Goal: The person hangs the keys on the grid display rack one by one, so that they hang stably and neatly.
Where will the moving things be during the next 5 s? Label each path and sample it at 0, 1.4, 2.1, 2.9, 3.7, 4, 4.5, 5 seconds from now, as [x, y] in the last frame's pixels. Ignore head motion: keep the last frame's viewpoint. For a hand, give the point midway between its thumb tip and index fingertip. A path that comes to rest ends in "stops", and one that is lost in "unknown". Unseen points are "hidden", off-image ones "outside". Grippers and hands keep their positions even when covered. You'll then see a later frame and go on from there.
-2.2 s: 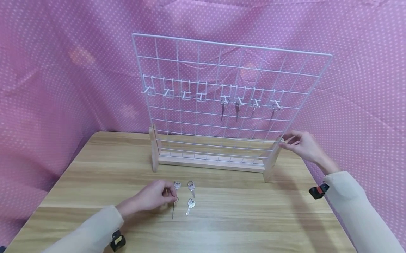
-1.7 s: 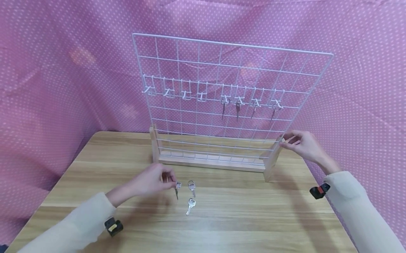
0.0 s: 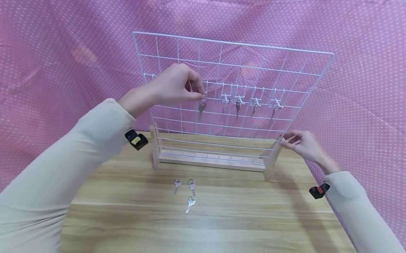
silver key with ring: [177, 186] [177, 186] [177, 186] [177, 186] [175, 186] [175, 178] [177, 163] [174, 138]
left hand: [198, 97] [187, 133] [175, 166] [173, 181] [173, 179] [173, 172] [174, 156] [170, 131]

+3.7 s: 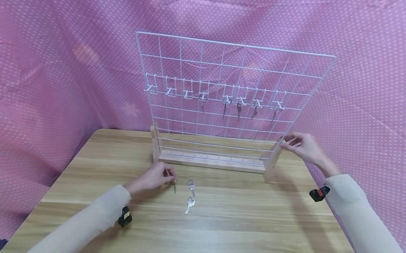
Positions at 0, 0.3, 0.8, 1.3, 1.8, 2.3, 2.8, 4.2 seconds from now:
silver key with ring: [175, 186] [176, 178] [178, 163] [175, 138] [178, 113] [184, 102] stops
left hand: [173, 178] [174, 172] [175, 156] [172, 131] [174, 107] [179, 96] [180, 95] [180, 157]

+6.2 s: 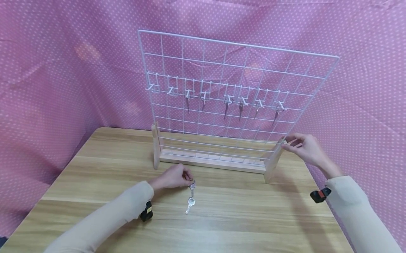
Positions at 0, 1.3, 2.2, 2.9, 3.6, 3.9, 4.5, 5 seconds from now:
silver key with ring: [192, 188] [187, 163] [172, 131] [165, 102] [168, 100] stops
left hand: [189, 182] [183, 158] [168, 121] [161, 93] [163, 91] [164, 91] [170, 136] [181, 176]

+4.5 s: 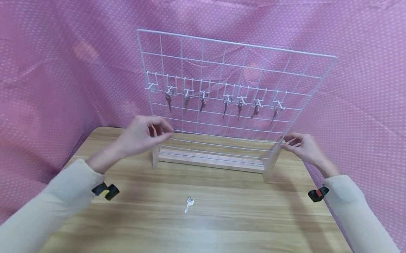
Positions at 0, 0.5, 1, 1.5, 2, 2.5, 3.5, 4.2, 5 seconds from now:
silver key with ring: [189, 204] [189, 204] [189, 204] [189, 204] [190, 204] [193, 202] [176, 159] [158, 128] [148, 97]
left hand: [169, 136] [180, 175] [185, 192] [187, 199] [188, 199] [187, 197] [173, 153] [154, 121] [143, 91]

